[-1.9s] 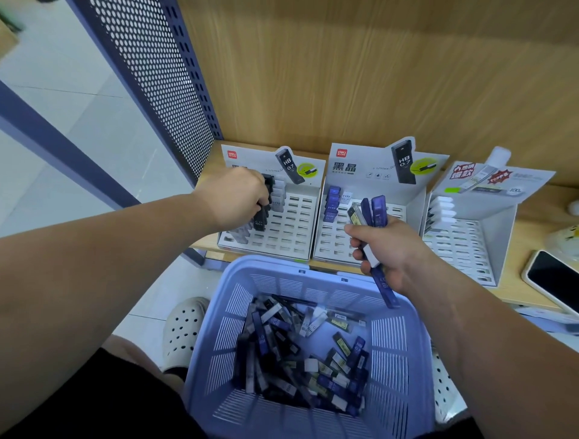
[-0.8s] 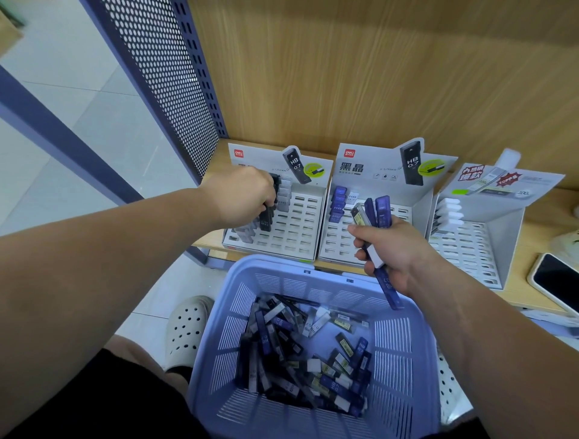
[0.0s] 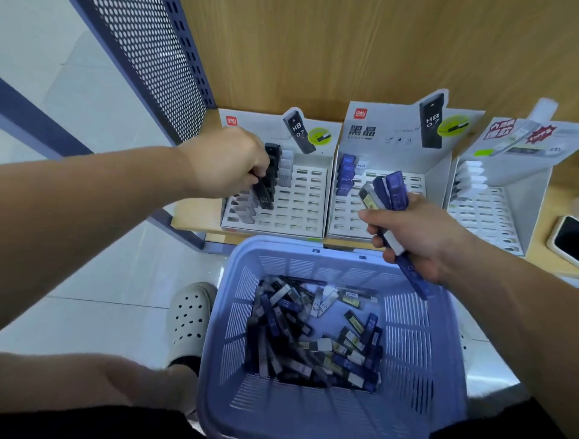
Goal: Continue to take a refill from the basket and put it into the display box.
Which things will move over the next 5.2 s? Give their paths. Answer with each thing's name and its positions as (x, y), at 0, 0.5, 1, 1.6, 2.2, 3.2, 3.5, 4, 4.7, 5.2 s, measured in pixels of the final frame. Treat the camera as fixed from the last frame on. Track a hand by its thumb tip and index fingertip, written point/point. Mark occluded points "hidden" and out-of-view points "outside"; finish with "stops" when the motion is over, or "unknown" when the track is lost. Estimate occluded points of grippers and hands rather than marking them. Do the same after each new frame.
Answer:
black HB refill case: (262, 193) (267, 193) (269, 167) (281, 173) (271, 173) (264, 194) (268, 194) (266, 195) stops
bunch of mostly blue refill cases: (391, 213) (318, 210) (316, 204) (324, 165) (337, 180) (342, 213) (342, 211) (430, 221) (446, 231) (423, 224)
short blue refill case: hidden (387, 192) (387, 192) (387, 192) (387, 192) (387, 192) (387, 192) (387, 192) (399, 193) (343, 195)
clear refill case with white cap: (381, 219) (308, 215) (304, 211) (310, 167) (326, 185) (332, 217) (331, 216) (417, 224) (433, 234) (410, 229)
long blue HB refill case: (413, 274) (322, 263) (314, 261) (311, 235) (328, 244) (336, 268) (337, 267) (411, 276) (420, 285) (400, 279)
left hand: (250, 179)/(253, 179) (266, 177)/(272, 177) (246, 149)/(248, 141) (281, 215)/(305, 151) (266, 159)/(262, 153) (260, 187)/(264, 183) (248, 185)/(243, 191) (365, 190)/(362, 186) (396, 199)/(402, 191) (340, 182)/(345, 179)
right hand: (358, 213)/(367, 210) (292, 215)/(302, 210) (287, 203)/(293, 206) (289, 161)/(293, 157) (306, 182)/(317, 178) (315, 216)/(327, 211) (315, 217)/(326, 211) (401, 219)/(403, 217) (419, 230)/(424, 226) (398, 226)/(399, 222)

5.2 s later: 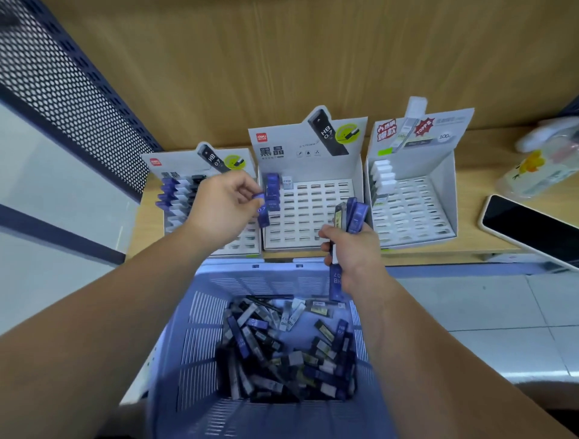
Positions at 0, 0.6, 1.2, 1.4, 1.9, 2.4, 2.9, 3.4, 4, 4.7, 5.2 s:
bunch of mostly blue refill cases: (348, 224) (348, 225) (326, 228) (332, 223) (369, 227) (471, 230) (466, 220) (474, 222) (435, 212) (356, 208) (312, 214)
clear refill case with white cap: (337, 231) (339, 231) (320, 235) (323, 232) (352, 224) (392, 214) (388, 199) (378, 197) stops
short blue refill case: hidden hidden hidden hidden hidden hidden hidden hidden (417, 193) (309, 207) (270, 228)
long blue HB refill case: (336, 280) (336, 279) (329, 286) (330, 284) (372, 294) (479, 284) (449, 271) (452, 275) (440, 275) (373, 272) (331, 274)
pale grey HB refill case: hidden hidden hidden hidden hidden hidden hidden hidden (434, 188) (347, 196) (302, 198)
left hand: (259, 199)/(258, 196) (264, 201)/(265, 200) (278, 207)/(278, 201) (324, 219)/(316, 201) (365, 257)/(363, 226) (389, 206)/(383, 215) (391, 191)/(382, 194) (376, 187)/(374, 186) (382, 193)/(381, 190) (299, 206)/(292, 192) (271, 232)/(276, 207)
right hand: (324, 230)/(328, 226) (323, 229)/(326, 225) (310, 213)/(304, 223) (320, 218)/(307, 225) (349, 201)/(338, 213) (451, 207)/(445, 214) (455, 202)/(447, 208) (462, 209)/(456, 217) (418, 198)/(400, 200) (324, 219)/(324, 207) (284, 212)/(286, 221)

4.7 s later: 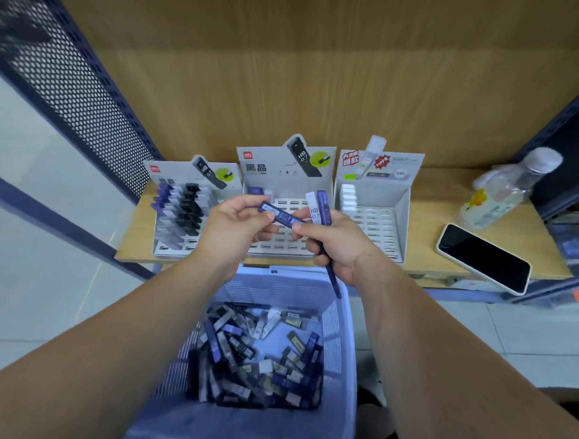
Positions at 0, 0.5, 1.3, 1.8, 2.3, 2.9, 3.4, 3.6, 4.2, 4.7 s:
bunch of mostly blue refill cases: (321, 220) (285, 223) (308, 237) (309, 238) (310, 238) (305, 209) (284, 210) (249, 201) (175, 204) (216, 228)
short blue refill case: (281, 215) (248, 232) (245, 219) (247, 222) stops
long blue HB refill case: (332, 276) (296, 276) (315, 283) (315, 285) (315, 285) (278, 242) (252, 231) (217, 206) (141, 201) (132, 209)
pale grey HB refill case: (314, 209) (278, 209) (302, 225) (302, 226) (303, 227) (307, 196) (278, 204) (244, 196) (168, 200) (211, 225)
long blue HB refill case: hidden hidden hidden hidden hidden hidden (286, 209) (254, 198) (179, 204) (218, 227)
left hand: (272, 214)/(269, 201) (248, 236)/(255, 214) (243, 212)/(240, 208) (244, 217)/(246, 211) (247, 224)/(247, 226) (281, 256)/(283, 245) (250, 229)/(247, 233) (219, 197)/(217, 191) (139, 178)/(142, 172) (136, 200)/(137, 194)
right hand: (294, 227)/(295, 217) (261, 219)/(263, 228) (294, 245)/(289, 239) (294, 246)/(290, 239) (295, 247)/(290, 241) (285, 209)/(288, 202) (265, 215)/(269, 223) (231, 207)/(229, 212) (163, 214)/(163, 216) (205, 235)/(206, 237)

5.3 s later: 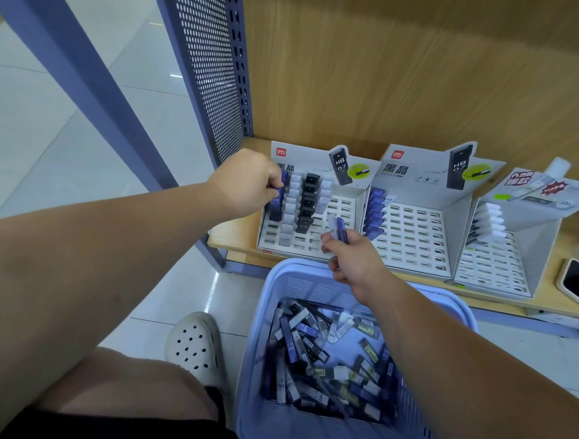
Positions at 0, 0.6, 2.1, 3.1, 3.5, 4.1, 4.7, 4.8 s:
pale grey HB refill case: (333, 227) (339, 237) (325, 205) hidden hidden (320, 211) stops
long blue HB refill case: (342, 231) (354, 226) (347, 187) (312, 199) (293, 212) (269, 211) stops
left hand: (274, 189)/(275, 188) (275, 194)/(280, 193) (300, 224)/(295, 183) (307, 194)/(309, 195) (277, 193)/(275, 185) (261, 202)/(266, 201) (266, 204)/(272, 202) (267, 204)/(275, 203)
right hand: (325, 236)/(324, 239) (337, 235)/(338, 238) (334, 192)/(339, 195) (309, 208)/(310, 225) (300, 210)/(290, 221) (321, 252)/(317, 242) stops

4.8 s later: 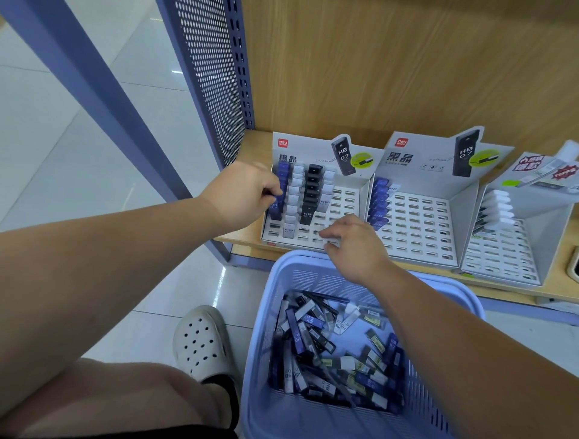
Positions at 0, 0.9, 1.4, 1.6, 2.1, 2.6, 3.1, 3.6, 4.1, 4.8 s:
bunch of blue, grey and black refill cases: hidden hidden hidden hidden (295, 351) (289, 348) (286, 346) (286, 338) (302, 345) (375, 359)
long blue HB refill case: hidden hidden hidden hidden hidden hidden hidden hidden (308, 310) (353, 301)
left hand: (271, 196)/(278, 195) (254, 350)/(263, 316) (247, 367)/(260, 321) (248, 367)/(261, 321) (249, 367)/(264, 320) (251, 366)/(264, 321) (249, 366)/(266, 320) (252, 369)/(265, 319) (255, 371)/(270, 331) (353, 291)/(341, 300)
right hand: (327, 242)/(320, 232) (330, 334)/(334, 321) (295, 347)/(304, 343) (288, 346)/(300, 341) (279, 339)/(288, 339) (265, 358)/(274, 345) (262, 367)/(265, 349) (265, 350)/(262, 343) (295, 349)/(285, 341) (355, 362)/(360, 358)

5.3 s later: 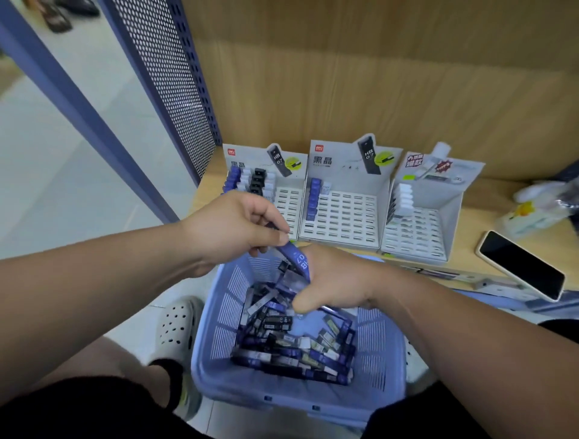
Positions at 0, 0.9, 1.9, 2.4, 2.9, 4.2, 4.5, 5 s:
bunch of blue, grey and black refill cases: (312, 297) (321, 204) (308, 217) (311, 218) (311, 220) (322, 205) (321, 205) (308, 218)
long blue HB refill case: (291, 253) (263, 183) (219, 204) (224, 200) (223, 200) (220, 181) hidden hidden
long blue HB refill case: hidden (317, 217) (300, 225) (304, 226) (304, 228) (287, 194) (283, 188) (215, 204)
left hand: (285, 239)/(286, 234) (249, 203)/(241, 190) (224, 197)/(223, 190) (220, 194)/(222, 193) (218, 197)/(219, 197) (270, 212)/(267, 207) (262, 199)/(267, 188) (218, 188)/(218, 190)
right hand: (290, 309)/(300, 283) (295, 203)/(299, 192) (278, 211)/(288, 206) (283, 212)/(291, 206) (283, 215)/(290, 206) (294, 177)/(301, 179) (295, 177)/(302, 176) (278, 194)/(285, 201)

